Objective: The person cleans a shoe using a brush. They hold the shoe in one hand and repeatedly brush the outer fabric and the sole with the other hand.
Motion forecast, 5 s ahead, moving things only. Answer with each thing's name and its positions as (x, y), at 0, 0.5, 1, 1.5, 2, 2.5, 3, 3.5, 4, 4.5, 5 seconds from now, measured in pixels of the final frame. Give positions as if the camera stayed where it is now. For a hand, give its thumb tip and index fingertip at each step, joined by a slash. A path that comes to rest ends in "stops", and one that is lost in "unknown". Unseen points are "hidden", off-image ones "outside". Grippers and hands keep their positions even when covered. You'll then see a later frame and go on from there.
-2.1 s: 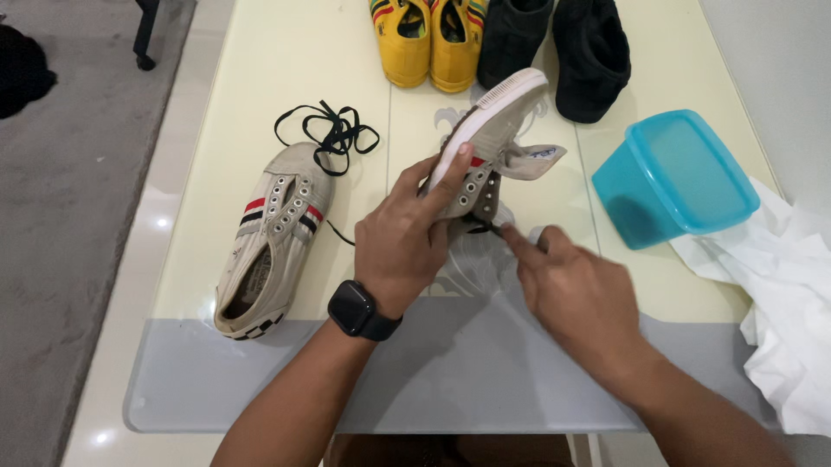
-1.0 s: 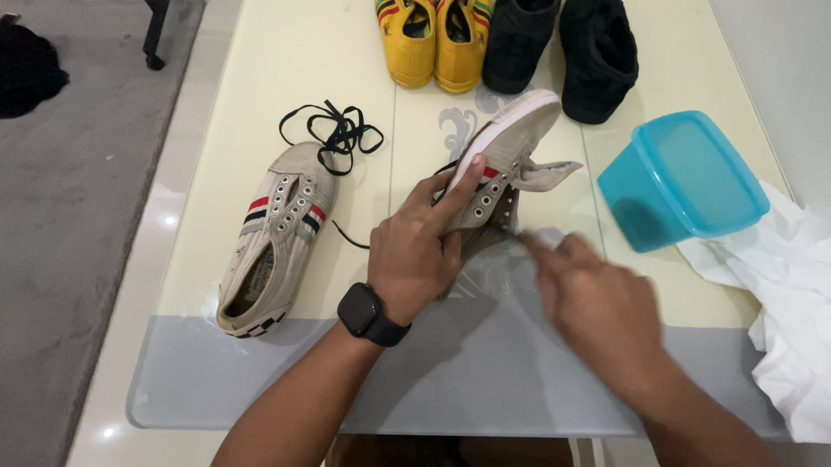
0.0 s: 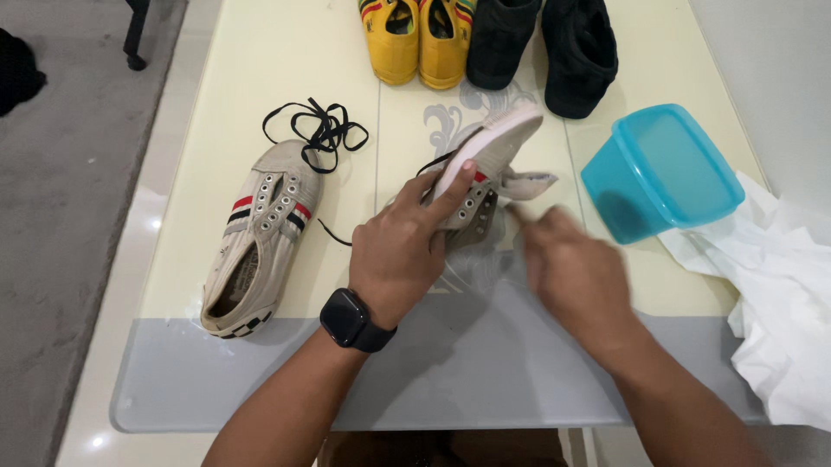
beige sneaker with red and black stripes: (473, 189) (472, 194) (468, 200) (456, 197) (456, 198) (451, 192) (446, 190) (441, 197) (442, 198) (433, 199) (444, 199)
black and green toothbrush: (509, 209) (526, 209) (480, 233) (486, 238) (496, 241) (500, 207) (481, 197) (490, 200) (488, 218) (481, 214) (500, 211)
left hand: (429, 236)/(472, 171) (432, 243)/(473, 181) (429, 239)/(471, 182) (420, 230)/(461, 183) (422, 231)/(460, 188) (420, 230)/(450, 181) (420, 227)/(445, 171) (415, 224)/(435, 163) (423, 226)/(437, 165) (427, 216)/(422, 163) (442, 227)/(439, 168)
right hand: (530, 252)/(510, 210) (545, 238)/(531, 229) (509, 264)/(494, 257) (518, 262)/(498, 252) (528, 263)/(506, 256) (522, 248)/(512, 241) (506, 241)/(490, 204) (522, 241)/(505, 209) (515, 256)/(497, 238) (512, 254)/(495, 231) (529, 246)/(510, 224)

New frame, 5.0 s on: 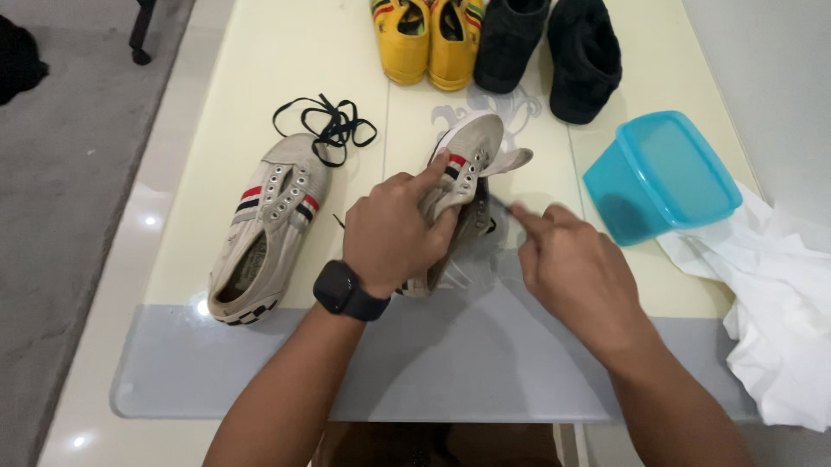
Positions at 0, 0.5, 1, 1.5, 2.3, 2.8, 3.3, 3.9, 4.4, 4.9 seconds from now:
beige sneaker with red and black stripes: (454, 195) (467, 199) (464, 200) (454, 197) (472, 202) (471, 198) (474, 200) (477, 201) (466, 202) (449, 200)
black and green toothbrush: (508, 208) (493, 233) (503, 243) (498, 225) (522, 219) (480, 269) (515, 235) (494, 269) (495, 265) (667, 139)
left hand: (451, 221)/(450, 164) (461, 233)/(462, 174) (453, 229)/(456, 173) (441, 218)/(442, 165) (456, 232)/(465, 176) (450, 223)/(461, 169) (460, 231)/(470, 172) (463, 233)/(470, 172) (454, 222)/(454, 164) (431, 205)/(426, 164)
right hand: (537, 242)/(517, 222) (518, 263)/(500, 252) (522, 269)/(506, 260) (527, 274)/(513, 255) (555, 260)/(535, 236) (514, 292)/(491, 286) (538, 272)/(537, 265) (523, 297)/(509, 292) (534, 299)/(505, 275) (690, 193)/(683, 177)

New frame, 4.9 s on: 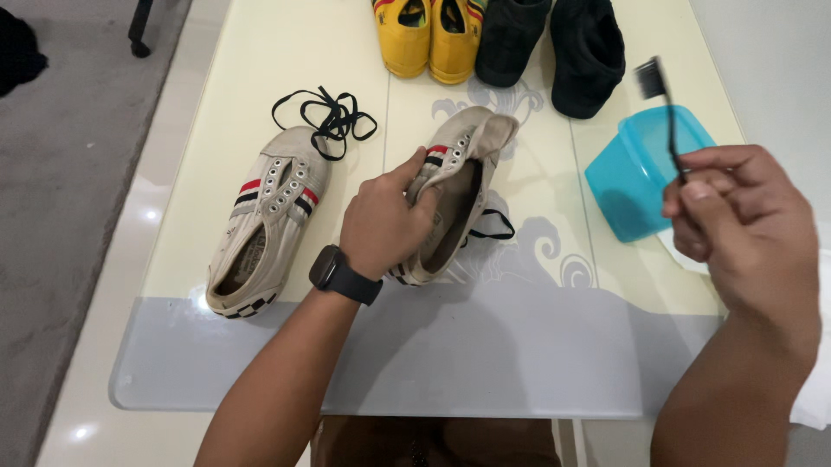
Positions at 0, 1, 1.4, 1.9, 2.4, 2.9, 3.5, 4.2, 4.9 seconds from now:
beige sneaker with red and black stripes: (449, 193) (459, 194) (457, 193) (453, 196) (458, 189) (476, 196) (481, 200) (501, 203) (493, 199)
black and green toothbrush: (671, 132) (518, 219) (512, 232) (521, 222) (544, 218) (523, 228) (515, 251) (534, 212) (527, 247)
left hand: (432, 199)/(426, 157) (459, 215)/(436, 157) (448, 207)/(429, 159) (428, 216)/(429, 179) (429, 216)/(443, 174) (454, 231)/(470, 162) (471, 241)/(478, 166) (469, 247)/(503, 179) (451, 241)/(493, 175)
right hand: (694, 188)/(688, 170) (540, 246)/(525, 233) (528, 258)/(512, 248) (543, 240)/(525, 246) (558, 239)/(548, 227) (548, 254)/(518, 229) (545, 279)/(523, 262) (560, 258)/(550, 230) (568, 272)/(540, 256)

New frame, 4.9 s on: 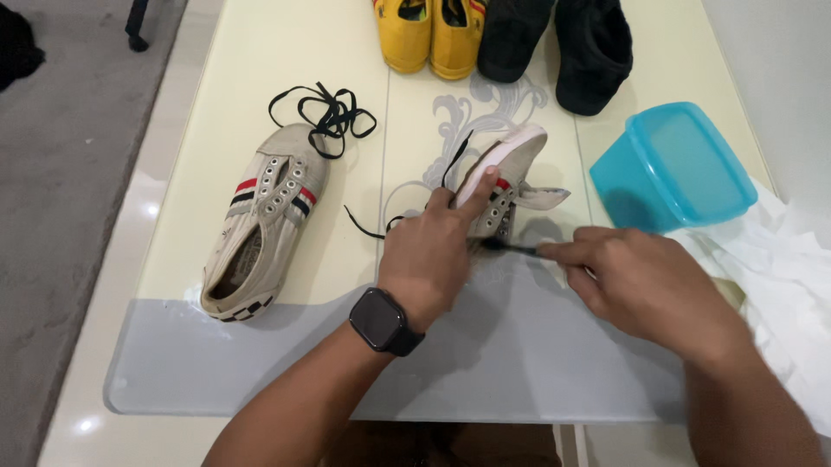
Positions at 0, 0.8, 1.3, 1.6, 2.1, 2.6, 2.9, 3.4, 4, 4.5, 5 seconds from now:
beige sneaker with red and black stripes: (493, 201) (489, 202) (481, 199) (478, 196) (468, 191) (460, 188) (491, 191) (497, 141) (432, 124) (447, 145) (443, 149)
black and green toothbrush: (528, 250) (530, 245) (534, 225) (519, 248) (511, 234) (500, 281) (490, 297) (498, 270) (481, 214) (488, 218) (495, 223)
left hand: (450, 244)/(494, 176) (441, 243)/(489, 176) (438, 242)/(482, 171) (449, 236)/(469, 163) (444, 225)/(459, 153) (451, 208)/(446, 142) (463, 230)/(489, 161) (438, 200)/(468, 126) (433, 167)/(387, 101) (416, 172)/(407, 121) (416, 183)/(400, 136)
right hand: (571, 276)/(542, 259) (573, 269)/(540, 250) (577, 256)/(540, 234) (544, 274)/(526, 265) (546, 272)/(528, 255) (518, 296)/(492, 285) (504, 313)/(488, 301) (522, 289)/(494, 270) (508, 259)/(493, 232) (526, 266)/(510, 238) (521, 252)/(507, 234)

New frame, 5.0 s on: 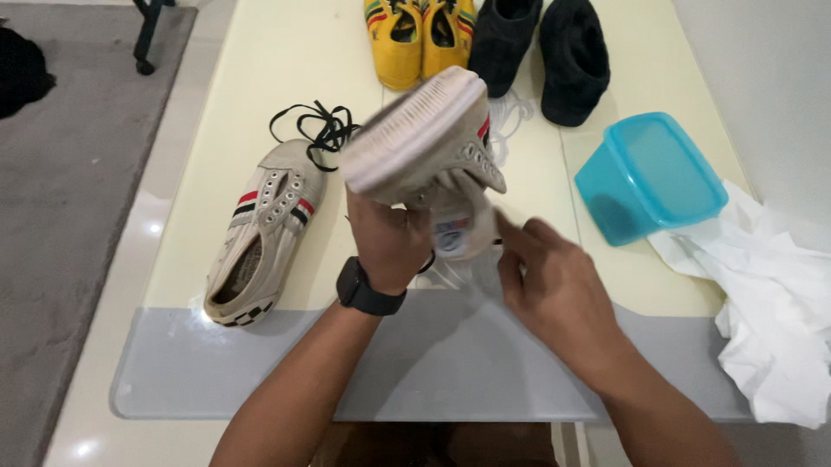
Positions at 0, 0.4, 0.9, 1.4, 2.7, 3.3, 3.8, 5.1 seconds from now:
beige sneaker with red and black stripes: (428, 158) (418, 144) (443, 136) (433, 181) (452, 210) (448, 211) (447, 216) (467, 206)
black and green toothbrush: (481, 226) (487, 229) (498, 234) (489, 207) (483, 249) (477, 293) (470, 290) (495, 252)
left hand: (405, 190)/(388, 146) (410, 184)/(408, 151) (430, 199)/(412, 159) (440, 197)/(393, 136) (444, 237)/(445, 164) (439, 219)/(431, 157) (432, 204)/(438, 170) (453, 224)/(475, 189)
right hand: (506, 253)/(493, 237) (511, 285)/(494, 235) (530, 267)/(510, 252) (519, 247)/(497, 223) (515, 278)/(505, 273) (516, 309)/(479, 299) (502, 306)/(466, 297) (521, 285)/(507, 270)

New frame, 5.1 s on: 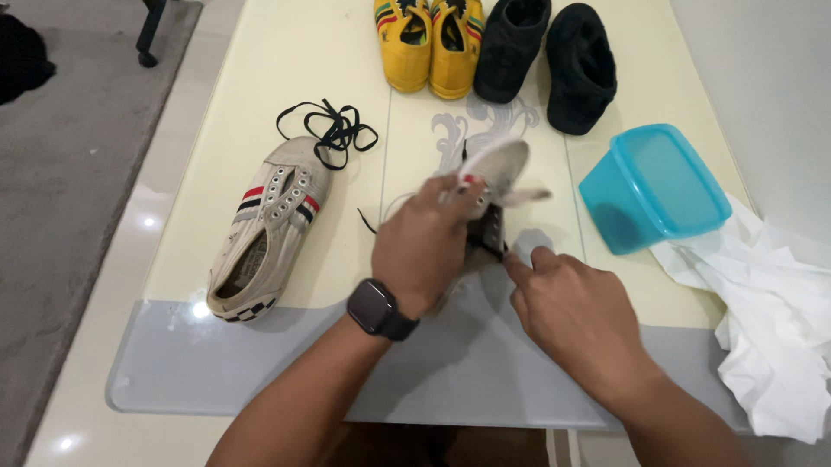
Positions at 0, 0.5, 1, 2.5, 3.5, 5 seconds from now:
black and green toothbrush: (501, 257) (512, 253) (524, 262) (513, 246) (514, 241) (495, 263)
left hand: (461, 227)/(484, 193) (476, 242)/(501, 219) (445, 226)/(475, 198) (440, 226)/(469, 191) (450, 237)/(464, 188) (446, 206)/(451, 167)
right hand: (528, 291)/(513, 276) (538, 281)/(530, 278) (559, 283)/(529, 267) (542, 279)/(519, 253) (539, 271)/(524, 259) (524, 289)/(505, 280)

